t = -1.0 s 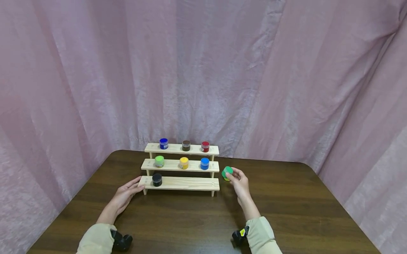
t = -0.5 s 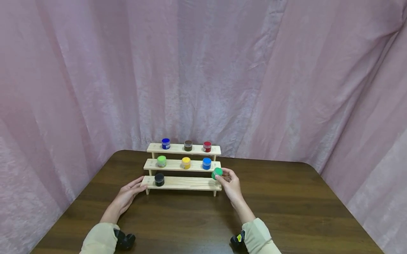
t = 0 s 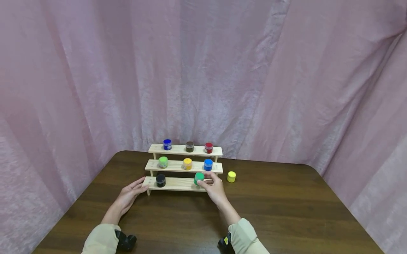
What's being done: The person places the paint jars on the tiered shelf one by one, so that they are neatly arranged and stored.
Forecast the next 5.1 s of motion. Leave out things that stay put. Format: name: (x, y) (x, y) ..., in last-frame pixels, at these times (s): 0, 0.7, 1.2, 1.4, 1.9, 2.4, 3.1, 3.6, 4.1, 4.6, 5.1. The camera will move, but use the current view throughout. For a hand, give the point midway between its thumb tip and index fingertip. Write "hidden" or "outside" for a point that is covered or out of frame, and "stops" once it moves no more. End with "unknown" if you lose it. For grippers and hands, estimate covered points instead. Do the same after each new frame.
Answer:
dark green paint jar: (199, 179) (188, 180) stops
right hand: (198, 176) (186, 177) (185, 180) (185, 180) (185, 181) (193, 179) (223, 172) (235, 170) (234, 171) (229, 172) (230, 172)

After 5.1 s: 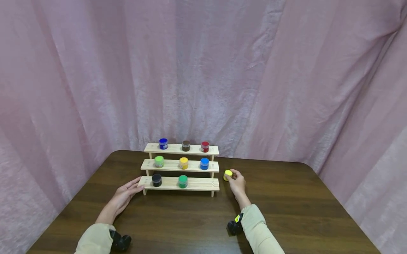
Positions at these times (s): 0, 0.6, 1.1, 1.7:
lemon yellow paint jar: (228, 175) (225, 166) (211, 174) (204, 183)
right hand: (226, 171) (223, 162) (209, 171) (202, 179)

